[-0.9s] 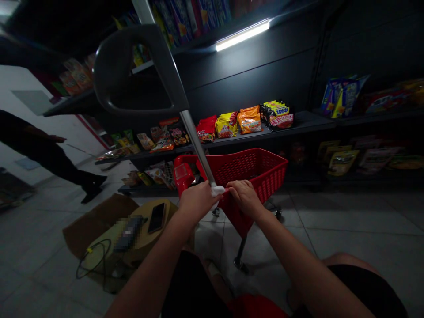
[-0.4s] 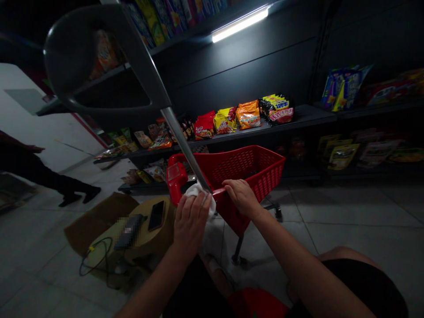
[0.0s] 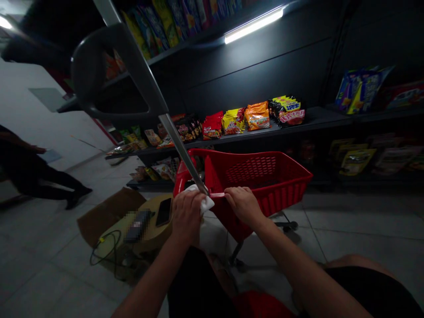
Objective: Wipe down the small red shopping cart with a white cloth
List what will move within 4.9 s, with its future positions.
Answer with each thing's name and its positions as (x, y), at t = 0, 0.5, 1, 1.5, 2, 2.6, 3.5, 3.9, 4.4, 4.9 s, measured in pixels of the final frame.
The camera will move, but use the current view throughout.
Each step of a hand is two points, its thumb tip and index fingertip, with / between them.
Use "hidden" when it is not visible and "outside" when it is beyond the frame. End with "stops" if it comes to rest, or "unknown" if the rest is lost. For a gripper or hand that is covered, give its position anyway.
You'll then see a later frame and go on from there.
small red shopping cart: (246, 185) (273, 188) (278, 185) (273, 186) (271, 186) (270, 186) (270, 184) stops
white cloth: (201, 199) (206, 178) (223, 180) (189, 172) (212, 181) (237, 184) (213, 167) (216, 176) (218, 185) (222, 195)
left hand: (201, 204)/(204, 196) (211, 185)/(210, 178) (225, 186)/(230, 180) (194, 178)/(187, 169) (224, 191)/(216, 179) (243, 196)/(239, 183) (224, 178)/(220, 167) (228, 183)/(218, 173) (224, 187)/(212, 177) (224, 190)/(215, 186)
right hand: (226, 194)/(224, 194) (253, 196)/(259, 199) (253, 193)/(260, 197) (250, 195)/(256, 198) (247, 192)/(252, 196) (249, 195)/(247, 195) (283, 205)/(284, 207) stops

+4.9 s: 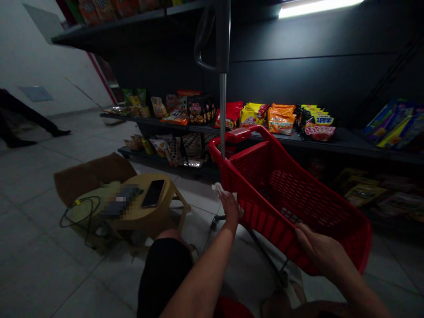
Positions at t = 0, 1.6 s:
white cloth: (225, 196) (238, 206)
left hand: (229, 191)/(219, 184) (239, 197)/(231, 193)

